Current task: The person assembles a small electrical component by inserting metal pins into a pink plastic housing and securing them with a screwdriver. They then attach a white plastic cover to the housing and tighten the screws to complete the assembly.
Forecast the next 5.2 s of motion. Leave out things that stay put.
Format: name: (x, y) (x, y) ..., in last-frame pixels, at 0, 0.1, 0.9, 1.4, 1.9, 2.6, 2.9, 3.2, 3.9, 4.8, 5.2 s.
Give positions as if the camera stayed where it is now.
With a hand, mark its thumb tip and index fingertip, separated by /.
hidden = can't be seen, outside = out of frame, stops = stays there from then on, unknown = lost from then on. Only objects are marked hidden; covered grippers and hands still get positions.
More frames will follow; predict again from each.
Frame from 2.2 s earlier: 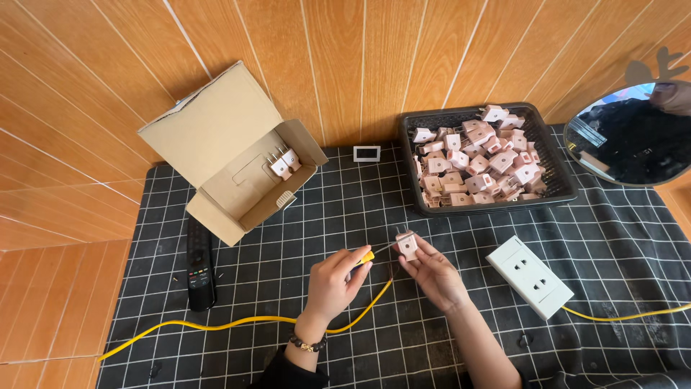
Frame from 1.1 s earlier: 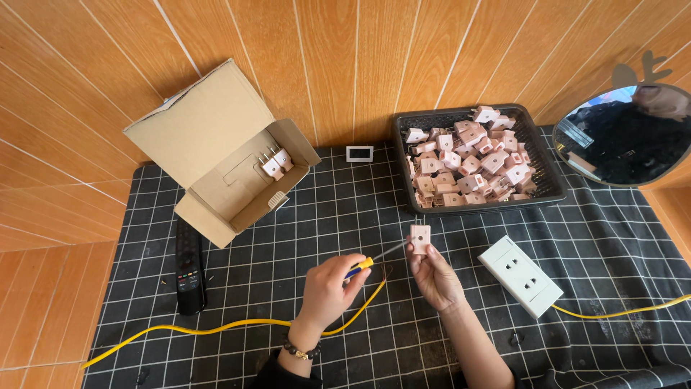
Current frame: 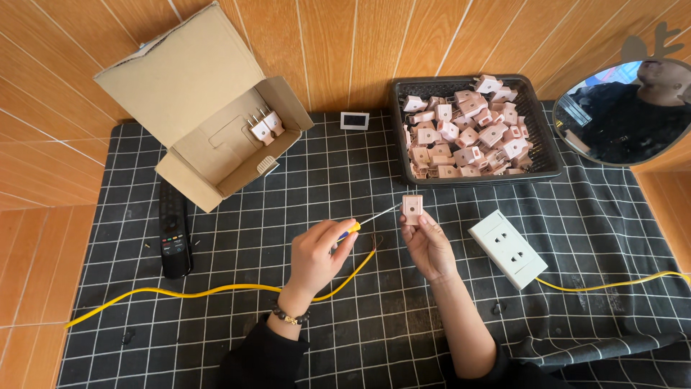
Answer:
pink plug housing half: (412, 209) (412, 209) (408, 210) (405, 209) (398, 210) (396, 210) (400, 212) (397, 214) (397, 214) stops
left hand: (353, 233)/(356, 223) (354, 233)/(356, 224) (356, 240)/(361, 230) (352, 236)/(362, 226) (340, 222)/(346, 219) (342, 226)/(347, 220) (347, 233)/(352, 218) (347, 232)/(349, 215) (339, 222)/(342, 209) (348, 234)/(353, 210) (350, 236)/(357, 215)
right hand: (422, 217)/(411, 202) (421, 217)/(411, 203) (416, 221)/(410, 205) (408, 220)/(411, 209) (398, 222)/(405, 208) (396, 224)/(402, 210) (400, 223)/(403, 210) (397, 226)/(402, 214) (398, 229)/(403, 214) (401, 224)/(406, 211) (401, 222)/(406, 210)

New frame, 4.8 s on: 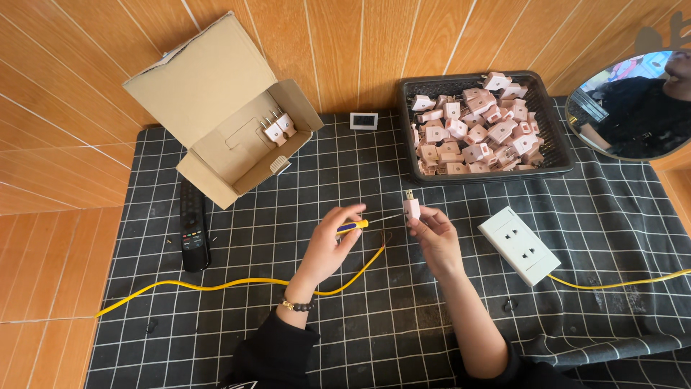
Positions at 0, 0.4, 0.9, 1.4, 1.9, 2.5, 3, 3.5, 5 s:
yellow and blue screwdriver: (364, 224) (365, 224) (363, 224) (360, 225) (364, 227) (365, 228) (371, 232) (371, 231) (341, 214)
pink plug housing half: (410, 210) (411, 209) (409, 208) (407, 210) (408, 208) (410, 206) (397, 211) (394, 218) (407, 210)
left hand: (358, 230)/(363, 206) (360, 232)/(366, 211) (351, 223)/(361, 214) (357, 225)/(361, 221) (361, 232)/(367, 222) (363, 232)/(370, 224) (368, 235)/(377, 225) (368, 235)/(378, 226) (350, 225)/(341, 212)

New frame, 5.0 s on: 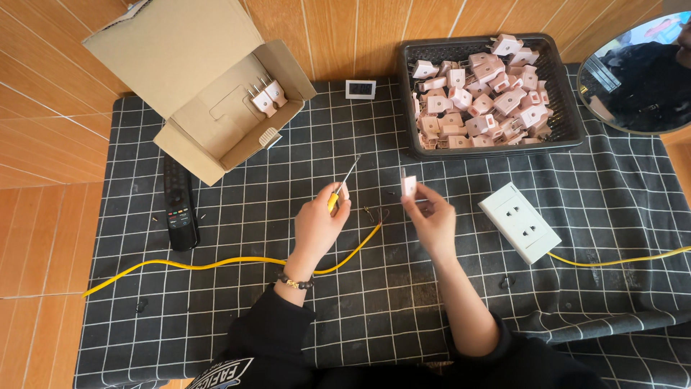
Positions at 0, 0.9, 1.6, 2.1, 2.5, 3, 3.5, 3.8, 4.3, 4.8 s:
yellow and blue screwdriver: (338, 191) (340, 195) (343, 199) (363, 204) (363, 205) (362, 206) (360, 206) (363, 203) stops
pink plug housing half: (408, 187) (407, 204) stops
metal plug pin: hidden (410, 183) (418, 185) (414, 188) (414, 195) (413, 198) (409, 198) (413, 196) stops
left hand: (348, 202)/(338, 189) (348, 203)/(342, 193) (350, 204)/(344, 192) (362, 211)/(362, 199) (359, 212)/(365, 199) (359, 212)/(366, 201) (351, 204)/(357, 201) (355, 206)/(357, 196) (350, 199)/(354, 197) (360, 211)/(360, 181)
right hand: (404, 199)/(416, 186) (426, 206)/(422, 204) (415, 195)/(417, 187) (425, 192)/(421, 183) (427, 194)/(422, 186) (425, 194)/(422, 188) (414, 197)/(414, 193) (417, 194)/(418, 190) stops

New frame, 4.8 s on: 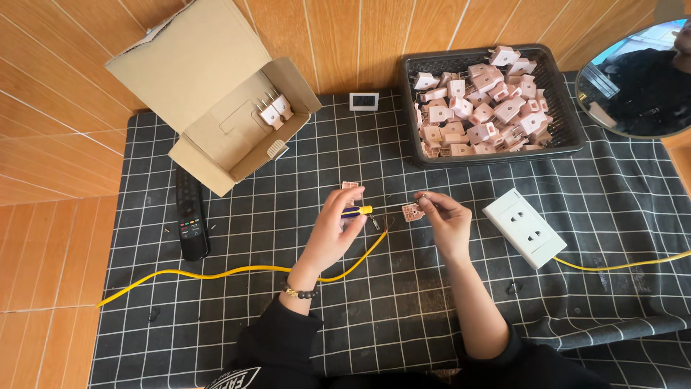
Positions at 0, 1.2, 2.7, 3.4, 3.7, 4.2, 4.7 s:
yellow and blue screwdriver: (368, 210) (321, 197) (321, 197) (321, 197) (321, 197) (321, 197) (325, 193)
metal plug pin: (417, 202) (421, 199) (397, 218) (393, 221) (392, 222) (396, 215) (399, 213)
left hand: (363, 218)/(363, 189) (372, 230)/(361, 230) (388, 231)/(391, 232) (386, 234)/(388, 239) (383, 231)/(385, 235) (341, 211)/(346, 201) (315, 195)/(320, 188)
right hand: (421, 199)/(420, 195) (424, 198)/(425, 191) (402, 218)/(400, 213) (397, 222)/(397, 216) (398, 221)/(397, 218) (405, 209)/(402, 208) (406, 209)/(403, 206)

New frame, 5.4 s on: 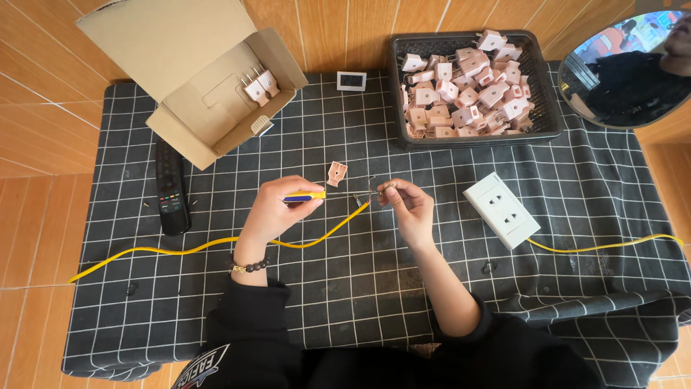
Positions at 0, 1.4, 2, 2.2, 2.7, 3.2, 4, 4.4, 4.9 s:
yellow and blue screwdriver: (321, 196) (325, 198) (332, 194) (332, 197) (335, 195) (334, 195) (342, 204) stops
metal plug pin: (381, 193) (376, 196) (381, 194) (382, 190) (383, 191) (386, 190) (366, 152) (365, 150) (367, 156)
metal plug pin: (358, 201) (358, 201) (358, 201) (358, 201) (358, 201) (358, 201) (358, 201) (358, 201) (382, 181)
left hand: (320, 203)/(325, 189) (324, 199)/(329, 190) (328, 200)/(339, 187) (327, 194)/(328, 173) (331, 197)/(340, 178) (334, 200)/(337, 192) (342, 209)/(341, 201) (341, 207)/(340, 199) (342, 213)/(343, 202)
right hand: (388, 188)/(384, 187) (381, 191)/(379, 192) (386, 188)/(384, 188) (387, 189)/(385, 188) (387, 190)/(385, 189) (391, 188)/(389, 187) (399, 181)/(398, 176) (355, 219)/(362, 197) (387, 187)/(385, 183)

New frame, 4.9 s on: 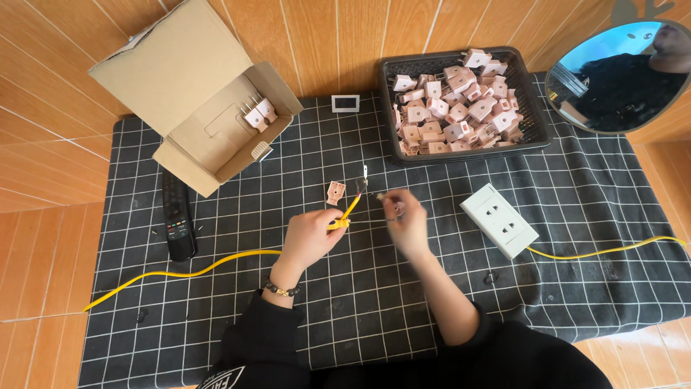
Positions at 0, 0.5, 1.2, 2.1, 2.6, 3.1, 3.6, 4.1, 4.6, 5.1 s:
yellow and blue screwdriver: (345, 223) (343, 219) (344, 211) (342, 207) (341, 208) (341, 210) (342, 207) (336, 206) (333, 209) (332, 202)
metal plug pin: (365, 173) (366, 191) stops
metal plug pin: (381, 197) (393, 193) (393, 191) (396, 195) (389, 198) (387, 200) (390, 198) (384, 200) (381, 202) (386, 196)
left hand: (344, 229)/(344, 218) (347, 225)/(345, 215) (346, 218)/(345, 207) (339, 213)/(340, 201) (337, 216)/(341, 201) (335, 210)/(340, 204) (340, 215)/(340, 190) (329, 212)/(330, 187) (326, 205)/(330, 197) (323, 200)/(326, 191)
right hand: (386, 202)/(384, 197) (397, 197)/(400, 192) (401, 194)/(401, 185) (402, 195)/(400, 185) (394, 198)/(392, 192) (390, 200)/(389, 194) (392, 197)/(391, 192) (387, 200)/(386, 195) (385, 201)/(384, 196) (390, 197)/(387, 192)

